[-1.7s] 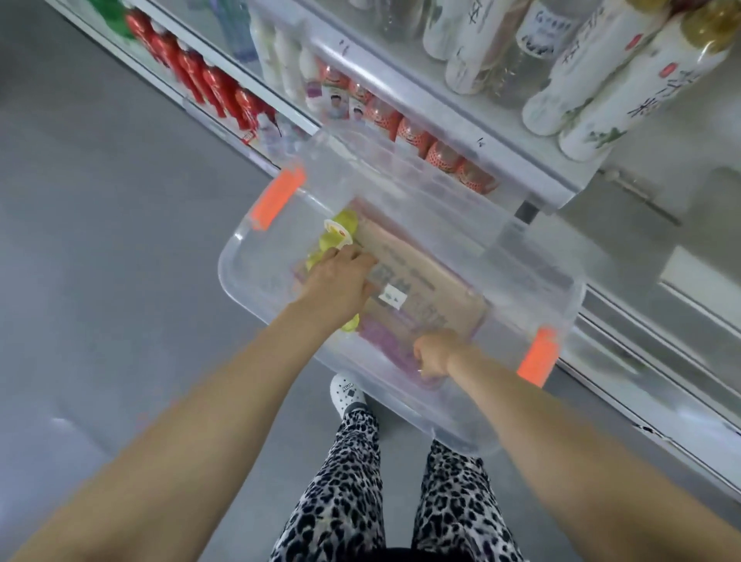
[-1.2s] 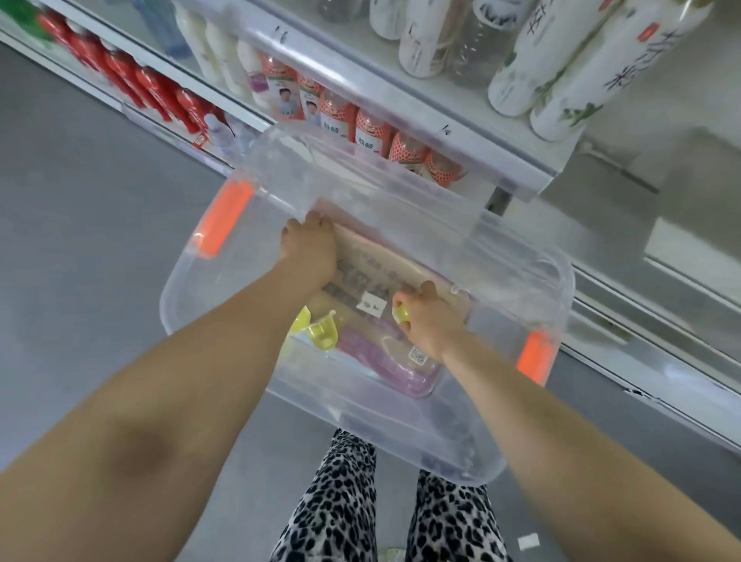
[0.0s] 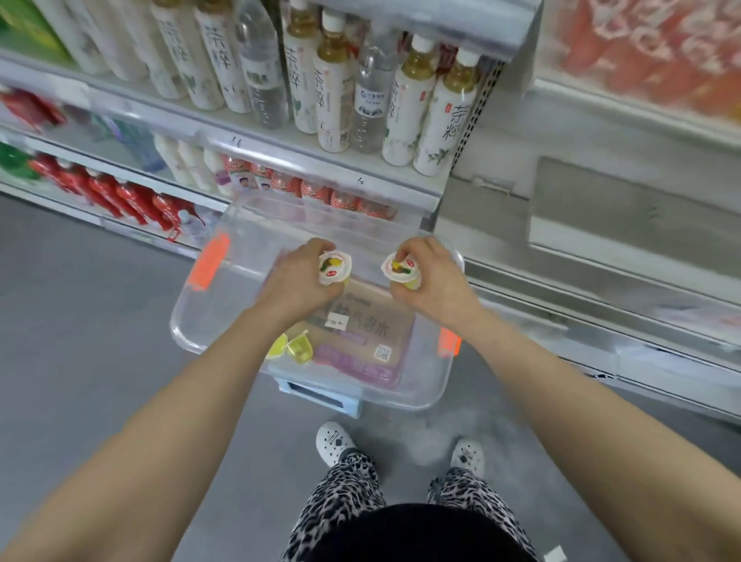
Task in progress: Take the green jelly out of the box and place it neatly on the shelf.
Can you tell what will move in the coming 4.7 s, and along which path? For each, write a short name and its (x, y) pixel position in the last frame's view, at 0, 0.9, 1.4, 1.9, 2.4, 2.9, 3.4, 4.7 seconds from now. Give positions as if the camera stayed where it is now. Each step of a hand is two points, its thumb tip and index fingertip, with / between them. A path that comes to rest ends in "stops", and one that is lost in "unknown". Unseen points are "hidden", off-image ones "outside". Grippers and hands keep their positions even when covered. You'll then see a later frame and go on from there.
green jelly cup: (402, 270) outside outside outside outside outside hidden hidden
green jelly cup: (333, 268) outside outside outside outside outside outside hidden
left hand: (343, 287)/(333, 250) outside outside outside outside outside outside outside
right hand: (397, 288)/(403, 264) outside outside outside outside outside outside outside

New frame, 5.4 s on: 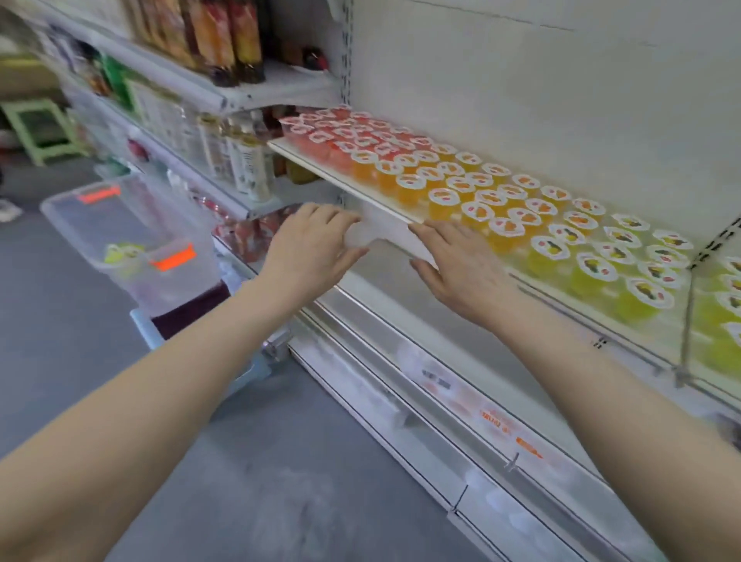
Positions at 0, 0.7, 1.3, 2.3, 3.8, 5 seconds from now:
green jelly cup: hidden hidden (88, 202) (156, 244) (151, 204) (254, 212)
green jelly cup: hidden hidden (75, 196) hidden (131, 204) (255, 213)
left hand: (365, 246)/(352, 217) (120, 231)/(109, 215) (71, 198)/(64, 189) (115, 225)/(131, 219) (128, 209)/(138, 197) (239, 223)/(261, 198)
right hand: (416, 260)/(418, 227) (177, 222)/(173, 200) (137, 207)/(133, 197) (175, 248)/(165, 243) (157, 220)/(165, 209) (279, 236)/(305, 218)

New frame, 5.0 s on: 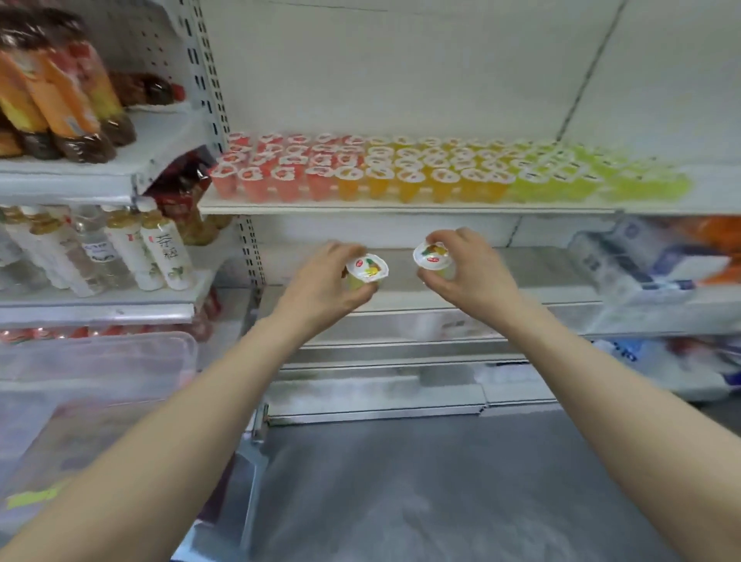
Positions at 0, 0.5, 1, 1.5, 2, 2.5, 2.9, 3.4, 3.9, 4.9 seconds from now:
green jelly cup: (434, 257) (693, 292) outside outside (705, 154) (657, 151) stops
green jelly cup: (367, 270) (613, 281) (703, 230) (711, 160) (705, 119) (704, 114) (719, 113) (714, 144) (720, 141) outside
left hand: (374, 286)/(365, 253) (612, 299)/(600, 266) (703, 246)/(693, 221) (711, 174)/(695, 154) (687, 133)/(667, 118) (670, 133)/(652, 117) (681, 135)/(667, 118) (689, 161)/(666, 151) (691, 156)/(662, 146) (595, 162)/(574, 143)
right hand: (422, 272)/(428, 244) (671, 304)/(684, 278) outside (739, 192)/outside (696, 159)/(706, 151) (656, 157)/(658, 149) (661, 158)/(657, 146) (697, 144)/(689, 131) (697, 138)/(689, 126) (612, 157)/(597, 137)

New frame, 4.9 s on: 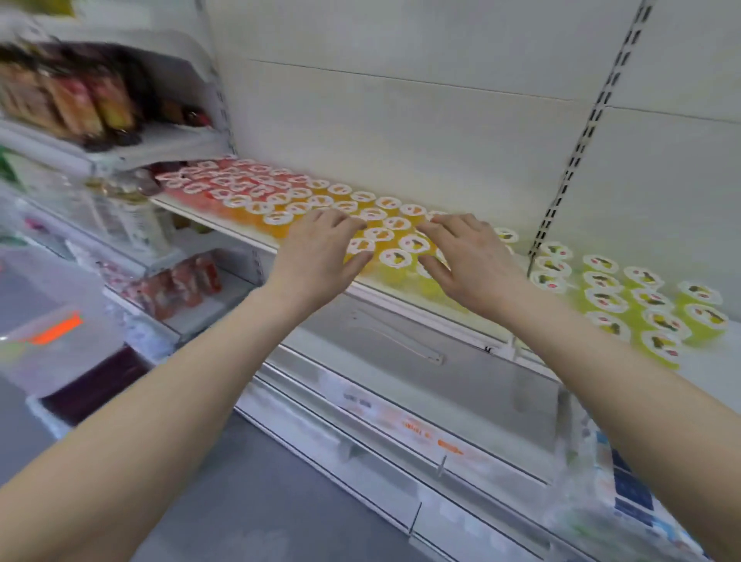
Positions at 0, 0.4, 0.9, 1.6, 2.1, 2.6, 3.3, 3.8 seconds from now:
green jelly cup: hidden hidden hidden (7, 352) (7, 352) (54, 344) (76, 322) (68, 308)
green jelly cup: hidden hidden hidden outside outside outside (9, 318) (19, 301)
left hand: (370, 251)/(361, 222) (134, 293)/(126, 266) outside outside outside outside (10, 336)/(14, 339) (19, 311)/(29, 297)
right hand: (423, 257)/(424, 227) (205, 284)/(207, 256) (46, 303)/(41, 279) (7, 292)/(4, 284) (3, 335)/outside (50, 333)/(50, 328) (61, 318)/(72, 306) (47, 307)/(61, 292)

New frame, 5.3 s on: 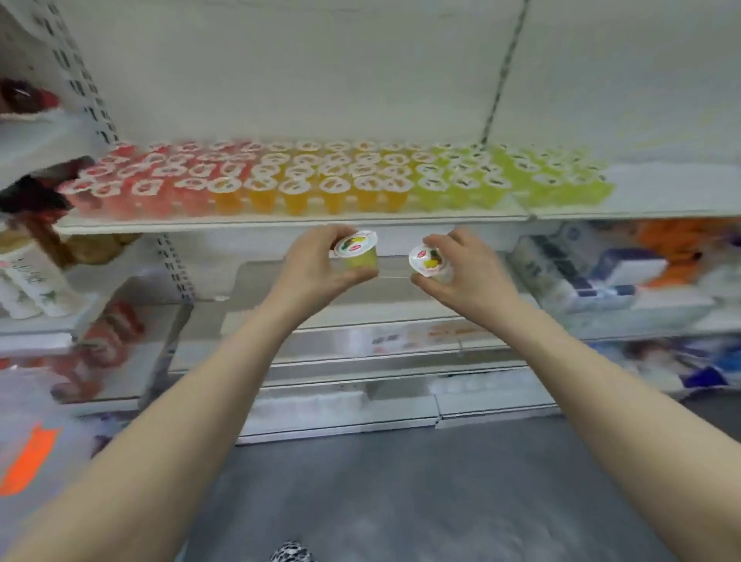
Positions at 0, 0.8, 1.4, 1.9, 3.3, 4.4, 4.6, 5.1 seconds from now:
green jelly cup: (427, 260) (655, 204) (636, 173) (619, 168) stops
green jelly cup: (357, 251) (586, 182) (603, 147) (615, 143) (629, 184) stops
left hand: (375, 272)/(358, 239) (600, 198)/(584, 170) (622, 155)/(593, 144) (632, 153)/(605, 136) (584, 135)/(576, 129) (555, 153)/(559, 144) (559, 151)/(557, 141) (572, 161)/(577, 154)
right hand: (416, 278)/(427, 246) (639, 212)/(660, 197) (627, 180)/(635, 169) (616, 180)/(617, 167) (609, 144)/(602, 135) (577, 147)/(574, 145) (577, 147)/(575, 145) (591, 159)/(593, 154)

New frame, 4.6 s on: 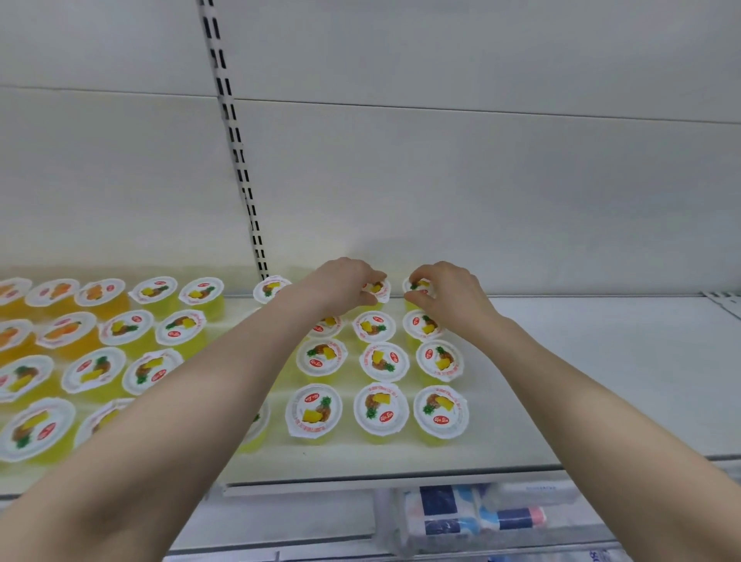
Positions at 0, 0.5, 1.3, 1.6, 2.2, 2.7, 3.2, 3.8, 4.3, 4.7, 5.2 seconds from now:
green jelly cup: (381, 411) (381, 411) (381, 411) (381, 411) (381, 411) (385, 406) (389, 418) (396, 420) stops
green jelly cup: (441, 414) (441, 414) (441, 414) (441, 414) (441, 414) (439, 410) (453, 415) (456, 417) (456, 417) (456, 417) hidden
left hand: (376, 295)/(384, 272) (371, 332)/(388, 313) (361, 336)/(397, 315) (371, 331)/(393, 299) (394, 352)/(398, 338) (402, 445)/(395, 390) (396, 446)/(394, 405) (414, 400)/(398, 374) (394, 364)/(393, 359) (298, 312)/(303, 296) (273, 282)/(278, 264)
right hand: (407, 291)/(411, 282) (405, 330)/(421, 312) (428, 327)/(426, 313) (429, 324)/(425, 312) (440, 343)/(450, 345) (432, 445)/(448, 411) (445, 443)/(461, 408) (448, 374)/(461, 363) (424, 367)/(442, 353) (377, 302)/(381, 296) (305, 288)/(327, 275)

